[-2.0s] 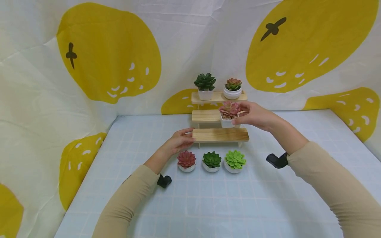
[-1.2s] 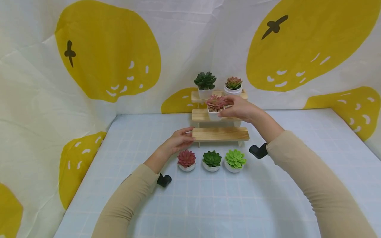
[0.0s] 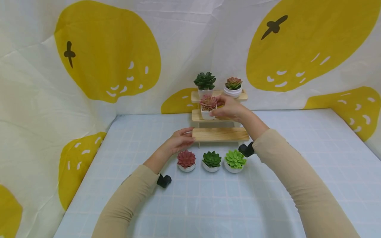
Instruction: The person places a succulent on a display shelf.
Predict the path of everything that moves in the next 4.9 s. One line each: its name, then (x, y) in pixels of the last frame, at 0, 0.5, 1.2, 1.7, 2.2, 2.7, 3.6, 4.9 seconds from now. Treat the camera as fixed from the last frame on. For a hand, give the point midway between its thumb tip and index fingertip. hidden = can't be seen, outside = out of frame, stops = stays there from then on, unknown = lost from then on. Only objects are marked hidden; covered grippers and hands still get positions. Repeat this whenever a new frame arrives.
right hand: (211, 108) (210, 108) (212, 107) (222, 107) (229, 117) (236, 126) (243, 148) (235, 164)

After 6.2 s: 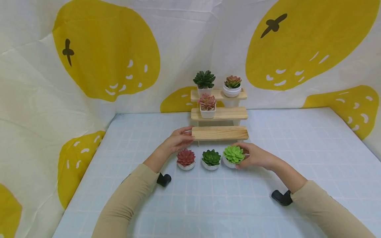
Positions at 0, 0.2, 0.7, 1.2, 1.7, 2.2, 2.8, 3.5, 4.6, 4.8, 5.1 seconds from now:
light green succulent in round white pot: (233, 157) (233, 156) (235, 151) (237, 145) (235, 140) (236, 131) (237, 121) (237, 111) (234, 106) stops
right hand: (232, 159) (233, 158) (234, 152) (236, 147) (235, 141) (236, 132) (237, 121) (236, 112) (234, 107) stops

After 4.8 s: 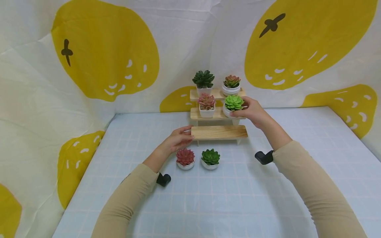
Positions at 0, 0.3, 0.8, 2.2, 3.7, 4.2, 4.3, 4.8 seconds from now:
right hand: (232, 106) (232, 106) (234, 106) (239, 123) (222, 151) (216, 157) (215, 158) (212, 160)

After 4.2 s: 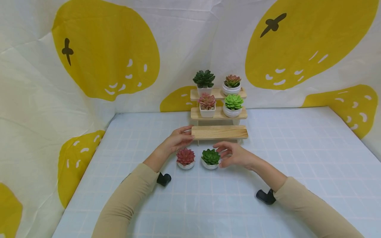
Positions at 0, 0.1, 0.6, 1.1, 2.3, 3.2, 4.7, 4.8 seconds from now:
dark green succulent in round white pot: (210, 159) (210, 159) (210, 159) (210, 159) (210, 159) (212, 154) (211, 132) (210, 131)
right hand: (216, 157) (216, 158) (212, 160) (211, 161) (210, 160) (212, 155) (211, 132) (210, 131)

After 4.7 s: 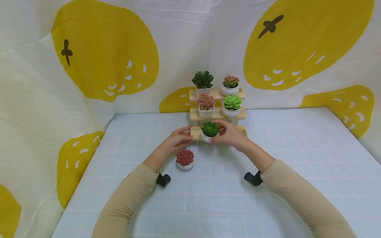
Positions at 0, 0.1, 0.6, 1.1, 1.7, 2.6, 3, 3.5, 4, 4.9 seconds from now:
right hand: (210, 132) (209, 131) (208, 129) (207, 128) (207, 127) (212, 129) (215, 133) (215, 141) (210, 148) (193, 156)

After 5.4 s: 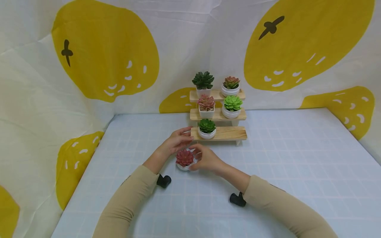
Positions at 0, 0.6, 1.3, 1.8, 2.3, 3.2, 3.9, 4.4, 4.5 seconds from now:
red succulent in round white pot: (185, 160) (185, 160) (186, 159) (189, 159) (192, 160) (203, 159) (212, 155) (221, 150) (222, 149)
right hand: (188, 160) (185, 161) (185, 161) (187, 160) (191, 161) (201, 159) (212, 156) (220, 151) (221, 150)

